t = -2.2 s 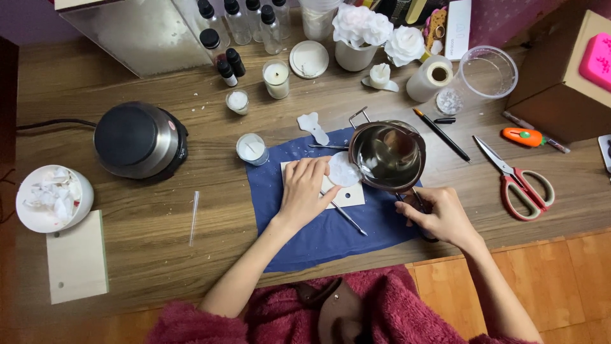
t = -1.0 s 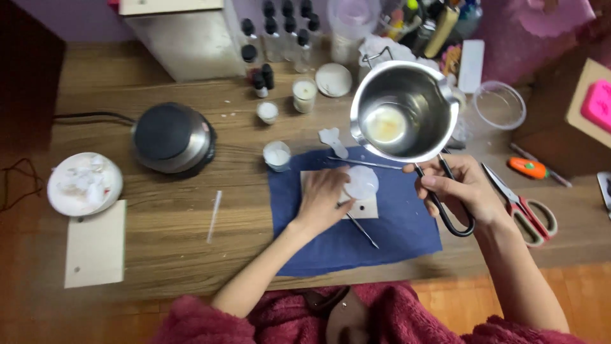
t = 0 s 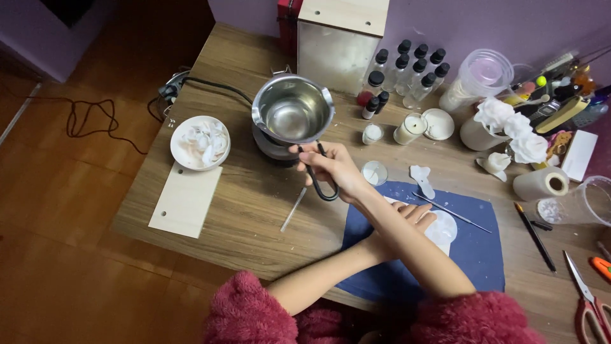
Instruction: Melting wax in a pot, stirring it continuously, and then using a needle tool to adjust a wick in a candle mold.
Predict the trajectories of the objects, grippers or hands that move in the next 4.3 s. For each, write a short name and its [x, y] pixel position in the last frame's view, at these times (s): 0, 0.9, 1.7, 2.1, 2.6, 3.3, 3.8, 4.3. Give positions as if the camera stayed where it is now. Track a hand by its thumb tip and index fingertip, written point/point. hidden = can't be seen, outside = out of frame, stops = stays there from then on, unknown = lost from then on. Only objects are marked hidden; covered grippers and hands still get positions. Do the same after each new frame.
steel melting pot with black handle: [292, 112] [289, 113] [337, 115] stops
left hand: [430, 240]/[420, 226] [427, 243]/[430, 218] [445, 249]/[452, 219] [446, 245]/[454, 218] [445, 247]/[456, 218] [448, 248]/[458, 216] [446, 241]/[445, 244] [451, 246]/[450, 245]
right hand: [301, 155]/[292, 149] [308, 161]/[286, 166] [478, 254]/[475, 236] [474, 250]/[471, 232] [475, 253]/[469, 236] [477, 253]/[471, 236] [477, 251]/[471, 235] [472, 259]/[465, 252]

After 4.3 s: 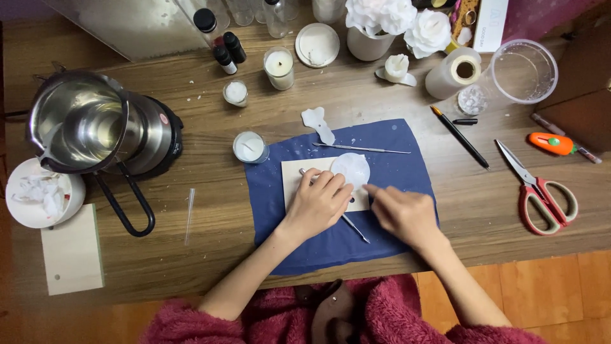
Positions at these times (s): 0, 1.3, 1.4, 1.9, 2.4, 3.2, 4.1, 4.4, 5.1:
round translucent silicone mold: [351, 170] [351, 170] [351, 170] [351, 170] [351, 170] [351, 170] [351, 170] [351, 172] [362, 161]
left hand: [349, 192]/[348, 192] [346, 191]/[346, 188] [347, 192]/[346, 189] [346, 192]/[346, 188] [338, 188]/[344, 184] [332, 187]/[339, 164] [351, 189]/[349, 148] [351, 192]/[349, 149] [364, 180]/[364, 134]
right hand: [377, 195]/[368, 190] [378, 201]/[362, 192] [378, 202]/[362, 191] [372, 202]/[361, 193] [368, 203]/[360, 195] [384, 195]/[378, 171] [370, 182]/[369, 161] [371, 182]/[369, 161] [381, 174]/[380, 153]

